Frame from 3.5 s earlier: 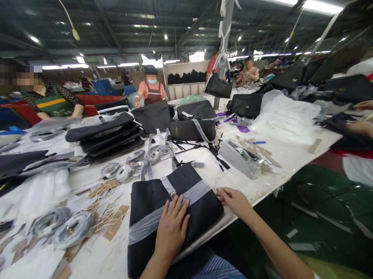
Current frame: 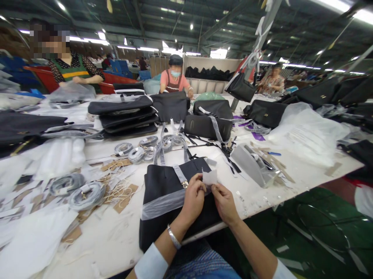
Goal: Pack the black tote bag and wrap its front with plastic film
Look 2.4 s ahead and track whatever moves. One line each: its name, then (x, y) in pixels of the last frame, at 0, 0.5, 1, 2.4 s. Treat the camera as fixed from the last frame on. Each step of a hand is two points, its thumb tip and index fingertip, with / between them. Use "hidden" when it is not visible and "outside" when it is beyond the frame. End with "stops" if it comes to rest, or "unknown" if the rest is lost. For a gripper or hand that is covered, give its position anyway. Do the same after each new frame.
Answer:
translucent plastic film strip: (209, 177) (186, 191) (185, 196) (193, 194)
left hand: (203, 193)/(207, 195) (171, 176)/(183, 171) (177, 196)/(177, 189) (175, 193)/(170, 193)
right hand: (212, 186)/(208, 186) (199, 197)/(192, 193) (197, 199)/(190, 196) (206, 213)/(199, 204)

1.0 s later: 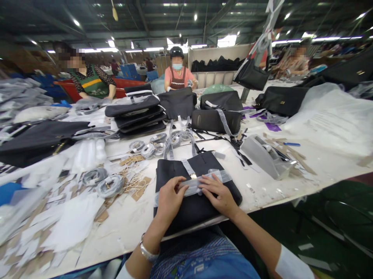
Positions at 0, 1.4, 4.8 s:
translucent plastic film strip: (193, 186) (200, 184) (201, 184)
left hand: (186, 186)/(186, 180) (183, 183)/(179, 183) (187, 186)/(179, 185)
right hand: (205, 189)/(198, 186) (214, 202)/(207, 194) (224, 196)/(221, 181)

